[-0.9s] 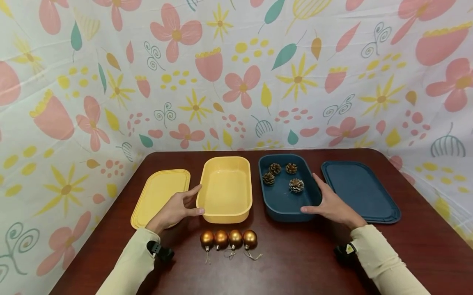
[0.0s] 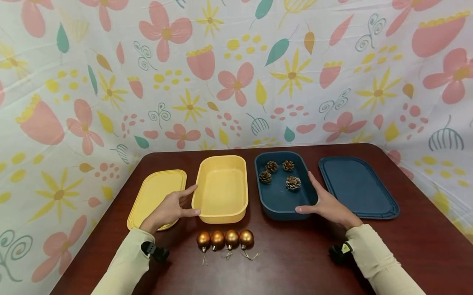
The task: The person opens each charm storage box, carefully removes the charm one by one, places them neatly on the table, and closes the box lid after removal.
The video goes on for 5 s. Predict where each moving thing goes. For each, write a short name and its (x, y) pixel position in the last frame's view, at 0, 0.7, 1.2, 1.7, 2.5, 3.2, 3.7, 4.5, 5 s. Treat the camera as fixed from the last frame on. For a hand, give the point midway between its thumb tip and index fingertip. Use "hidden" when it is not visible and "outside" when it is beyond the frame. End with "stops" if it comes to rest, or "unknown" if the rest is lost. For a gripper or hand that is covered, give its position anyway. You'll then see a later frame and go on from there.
brown pine cone: (265, 177) (265, 177) (265, 177) (265, 177) (270, 182) (275, 176) (274, 191) (268, 223) (272, 230)
left hand: (206, 198) (243, 171) (278, 172) (274, 179) (279, 181) (285, 178) (286, 193) (278, 227) (283, 235)

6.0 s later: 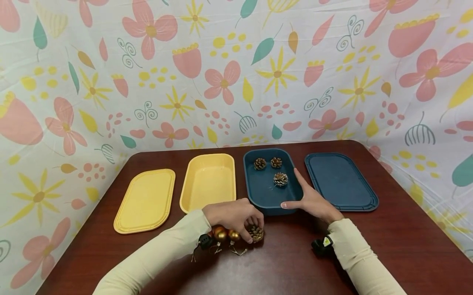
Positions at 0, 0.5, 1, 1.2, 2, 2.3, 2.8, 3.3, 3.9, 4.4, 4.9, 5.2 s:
brown pine cone: (256, 234) (256, 235) (260, 242) (263, 246) stops
left hand: (265, 237) (265, 239) (266, 239) (266, 239) (265, 234) (267, 229) (276, 212) (282, 182) (292, 174) (294, 173) (291, 179) (291, 182)

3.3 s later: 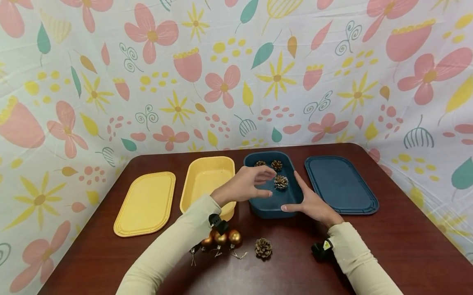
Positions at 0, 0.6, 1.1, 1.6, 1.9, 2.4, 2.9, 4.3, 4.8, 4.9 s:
white-tipped pine cone: (281, 183) (281, 183) (281, 183) (282, 182) (281, 185) (280, 186) (281, 183) (286, 214) (285, 234) (284, 236)
left hand: (282, 185) (292, 176) (294, 176) (292, 182) (291, 184) (291, 184) (290, 183) (297, 215) (295, 235) (295, 239)

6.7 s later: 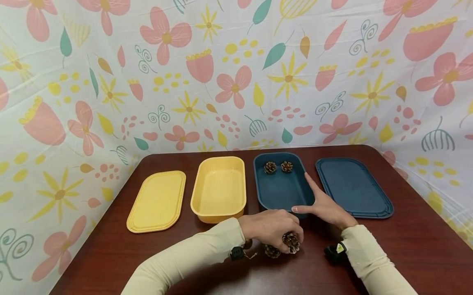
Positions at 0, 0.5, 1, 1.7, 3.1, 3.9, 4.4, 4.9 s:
left hand: (303, 250) (303, 249) (303, 249) (303, 250) (285, 166) (281, 176) (281, 177) (288, 173)

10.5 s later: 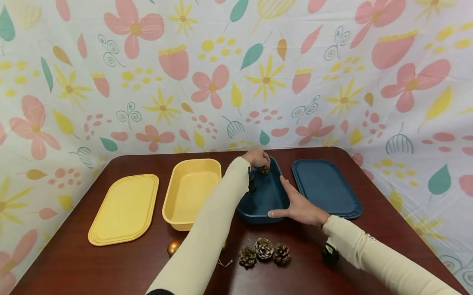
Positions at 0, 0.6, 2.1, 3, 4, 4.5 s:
brown pine cone: (264, 169) (266, 176) (265, 169) (278, 213) (300, 247) (300, 251)
left hand: (278, 164) (275, 176) (276, 170) (288, 214) (312, 253) (311, 256)

